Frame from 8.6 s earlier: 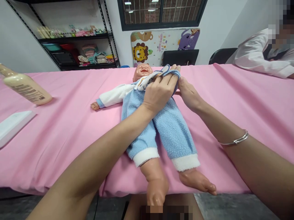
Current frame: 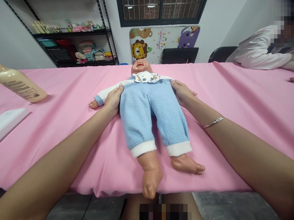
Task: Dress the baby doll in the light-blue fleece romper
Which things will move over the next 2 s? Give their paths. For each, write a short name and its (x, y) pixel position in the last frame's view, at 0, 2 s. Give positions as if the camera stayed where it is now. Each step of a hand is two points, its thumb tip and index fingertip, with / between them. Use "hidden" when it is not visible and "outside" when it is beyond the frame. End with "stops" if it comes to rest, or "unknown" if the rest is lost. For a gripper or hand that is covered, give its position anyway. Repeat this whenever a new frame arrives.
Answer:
baby doll: (148, 95) (134, 93)
light-blue fleece romper: (151, 106) (137, 112)
right hand: (169, 81)/(168, 87) (134, 65)/(142, 73)

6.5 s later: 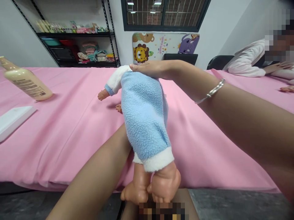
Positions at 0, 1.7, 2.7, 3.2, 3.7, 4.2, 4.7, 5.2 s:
baby doll: hidden (162, 100) (153, 102) (149, 103) (150, 103) (151, 102) (151, 100) (153, 100)
light-blue fleece romper: hidden (165, 119) (156, 117) (152, 116) (152, 116) (153, 115) (153, 110) (154, 108)

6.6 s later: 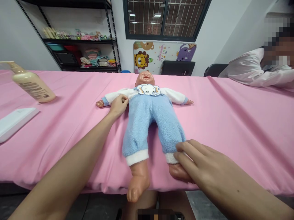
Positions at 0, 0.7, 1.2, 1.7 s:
left hand: (127, 101)/(128, 101) (122, 95)/(120, 91) (122, 98)/(121, 89) (136, 97)/(137, 97)
right hand: (185, 163)/(184, 174) (160, 111)/(159, 99) (164, 99)/(166, 99) (164, 100)/(161, 101)

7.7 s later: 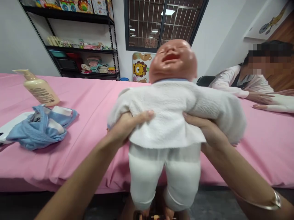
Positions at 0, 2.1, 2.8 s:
baby doll: (166, 125) (148, 108) (147, 111)
left hand: (156, 112)/(156, 105) (137, 110)/(136, 108) (132, 110)/(132, 111)
right hand: (177, 116)/(173, 115) (161, 108)/(160, 107) (164, 114)/(164, 117)

